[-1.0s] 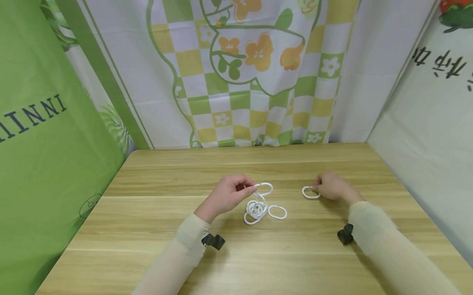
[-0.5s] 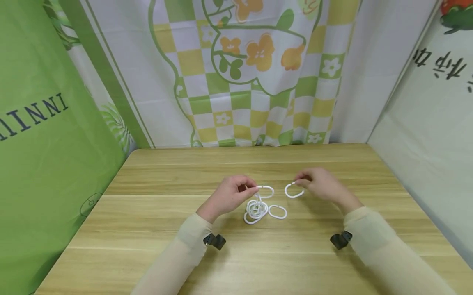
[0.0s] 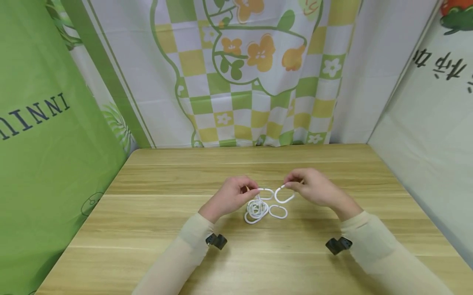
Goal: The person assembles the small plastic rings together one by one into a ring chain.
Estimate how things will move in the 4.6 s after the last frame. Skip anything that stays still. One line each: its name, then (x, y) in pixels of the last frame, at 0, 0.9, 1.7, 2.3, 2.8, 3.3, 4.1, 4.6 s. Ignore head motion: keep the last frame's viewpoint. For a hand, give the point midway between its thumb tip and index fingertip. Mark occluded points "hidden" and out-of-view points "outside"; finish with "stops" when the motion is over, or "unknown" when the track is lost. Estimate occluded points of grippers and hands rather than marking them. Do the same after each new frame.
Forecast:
white plastic ring: (285, 194) (275, 203) (273, 204) (265, 192) (263, 190) (264, 190) (267, 197) (266, 203)
white plastic ring: (278, 212) (278, 212) (278, 212) (278, 212) (278, 212) (281, 218) (286, 205) (280, 206)
left hand: (262, 191) (266, 197) (268, 200) (265, 194) (260, 189) (260, 190) (264, 194) (270, 199)
right hand: (287, 185) (276, 192) (274, 193) (273, 186) (287, 200) (287, 210) (287, 196) (278, 194)

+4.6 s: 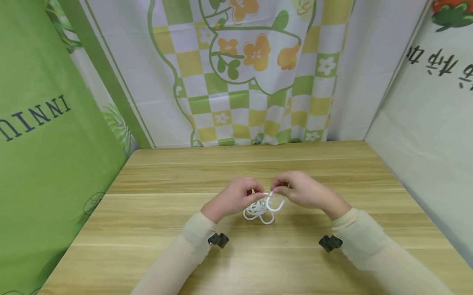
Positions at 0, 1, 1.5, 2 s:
white plastic ring: (264, 199) (291, 192) (320, 174) (316, 175)
white plastic ring: (276, 202) (296, 182) (336, 167) (331, 174)
white plastic ring chain: (258, 210) (264, 207) (270, 196) (262, 179)
left hand: (267, 195) (253, 218) (225, 206) (209, 193)
right hand: (275, 191) (298, 173) (340, 157) (337, 169)

